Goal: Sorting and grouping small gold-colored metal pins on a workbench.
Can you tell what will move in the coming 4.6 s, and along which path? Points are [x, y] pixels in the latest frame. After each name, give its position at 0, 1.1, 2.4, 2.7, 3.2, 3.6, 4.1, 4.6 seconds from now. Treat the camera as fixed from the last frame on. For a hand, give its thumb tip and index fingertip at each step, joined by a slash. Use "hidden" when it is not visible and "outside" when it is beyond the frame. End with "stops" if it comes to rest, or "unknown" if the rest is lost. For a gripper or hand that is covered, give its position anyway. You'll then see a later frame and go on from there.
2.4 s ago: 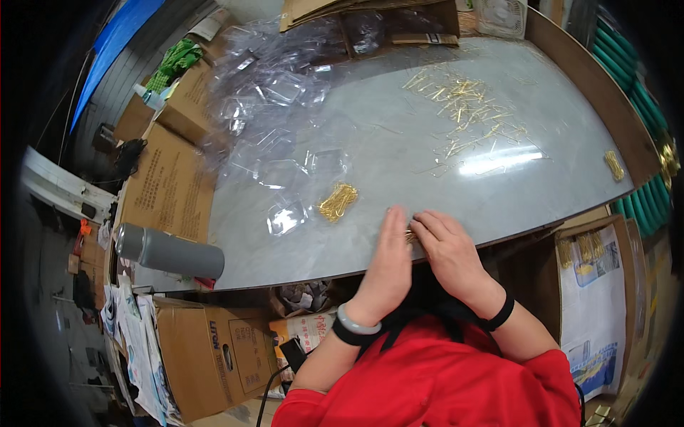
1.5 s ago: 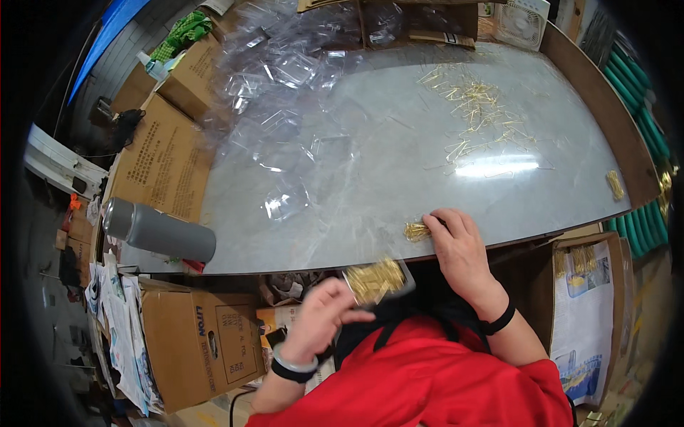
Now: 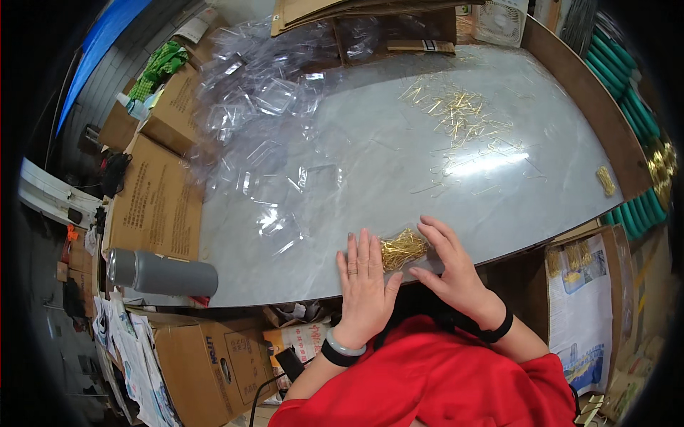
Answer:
left hand: [397, 272]/[374, 235] [400, 264]/[396, 236] [403, 261]/[394, 233] [403, 265]/[394, 235] [403, 264]/[394, 238] [401, 262]/[395, 239] [407, 268]/[376, 231] [405, 271]/[367, 230]
right hand: [416, 266]/[420, 226] [418, 272]/[428, 232] [412, 260]/[418, 224] [415, 251]/[418, 223] [425, 247]/[424, 230] [414, 250]/[416, 228] [399, 257]/[408, 227] [391, 260]/[395, 235]

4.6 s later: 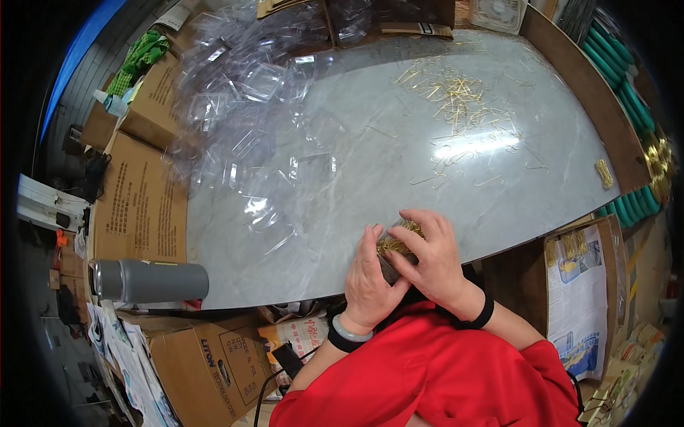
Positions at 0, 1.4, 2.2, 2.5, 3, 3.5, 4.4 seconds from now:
clear plastic box of gold pins: [398, 243] [407, 246] [406, 244] [407, 243] [400, 246] [422, 235] [421, 227]
left hand: [405, 266]/[367, 226] [402, 265]/[402, 237] [402, 261]/[393, 232] [402, 261]/[397, 234] [361, 282]/[360, 220] [389, 265]/[380, 230] [422, 260]/[401, 224]
right hand: [391, 256]/[395, 229] [414, 257]/[408, 226] [414, 248]/[411, 218] [397, 277]/[400, 231] [391, 267]/[391, 231] [414, 255]/[416, 218] [411, 246]/[420, 210]

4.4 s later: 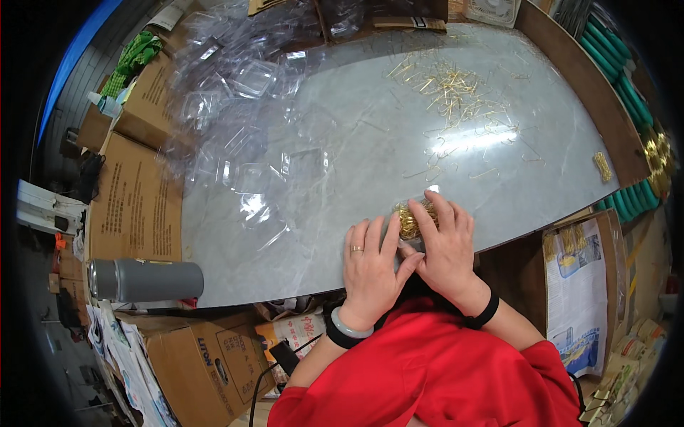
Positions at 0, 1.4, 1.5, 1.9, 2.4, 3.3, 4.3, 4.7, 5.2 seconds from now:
left hand: [417, 255]/[394, 218] [418, 241]/[405, 203] [418, 240]/[406, 205] [416, 241]/[407, 206] [416, 242]/[405, 207] [418, 243]/[409, 204] [440, 277]/[436, 228] [449, 282]/[458, 270] [395, 245]/[388, 230]
right hand: [405, 241]/[413, 204] [448, 226]/[452, 211] [447, 224]/[452, 214] [445, 226]/[447, 219] [422, 239]/[435, 198] [427, 223]/[428, 202] [467, 231]/[452, 264] [433, 267]/[435, 311] [458, 238]/[458, 240]

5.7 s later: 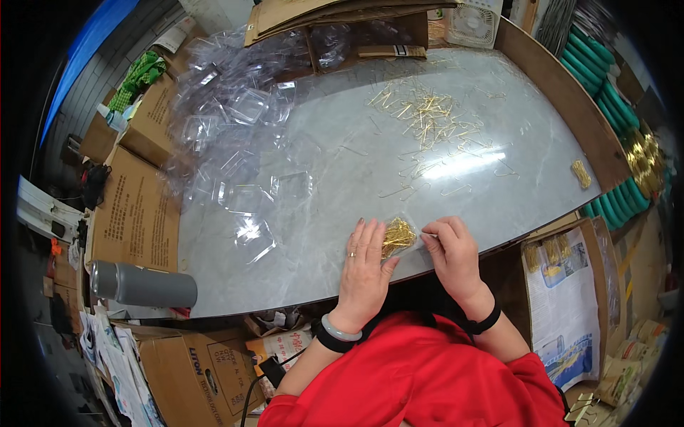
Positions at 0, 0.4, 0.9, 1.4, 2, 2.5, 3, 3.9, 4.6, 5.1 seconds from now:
clear plastic box of gold pins: [393, 237] [395, 244] [397, 247] [399, 240] [395, 242] [395, 250] [400, 250] [396, 256] stops
left hand: [393, 258]/[381, 222] [395, 263]/[385, 229] [397, 266]/[388, 231] [391, 256]/[382, 223] [378, 251]/[359, 223] [407, 269]/[380, 234] [404, 271]/[384, 236] stops
right hand: [423, 239]/[426, 233] [420, 237]/[425, 232] [417, 241]/[417, 235] [427, 228]/[414, 208] [421, 244]/[417, 221] [414, 263]/[415, 257] [422, 238]/[424, 231] [410, 245]/[407, 230] [413, 243]/[408, 221] [408, 237]/[398, 233]

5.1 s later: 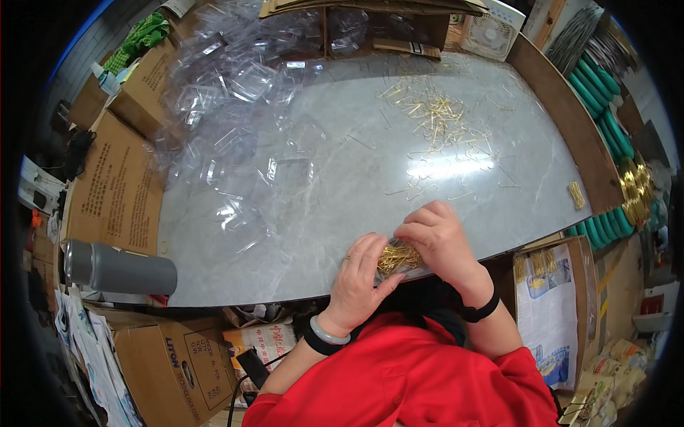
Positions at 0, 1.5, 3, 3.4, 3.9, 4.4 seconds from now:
clear plastic box of gold pins: [398, 257] [395, 257] [383, 241] stops
left hand: [398, 275]/[383, 236] [395, 282]/[371, 238] [385, 254]/[376, 226] [385, 254]/[375, 221] [398, 273]/[388, 230] [382, 251]/[367, 212]
right hand: [410, 238]/[401, 233] [386, 261]/[394, 244] [385, 249]/[390, 214] [382, 270]/[386, 218] [385, 256]/[392, 213] [402, 267]/[412, 223]

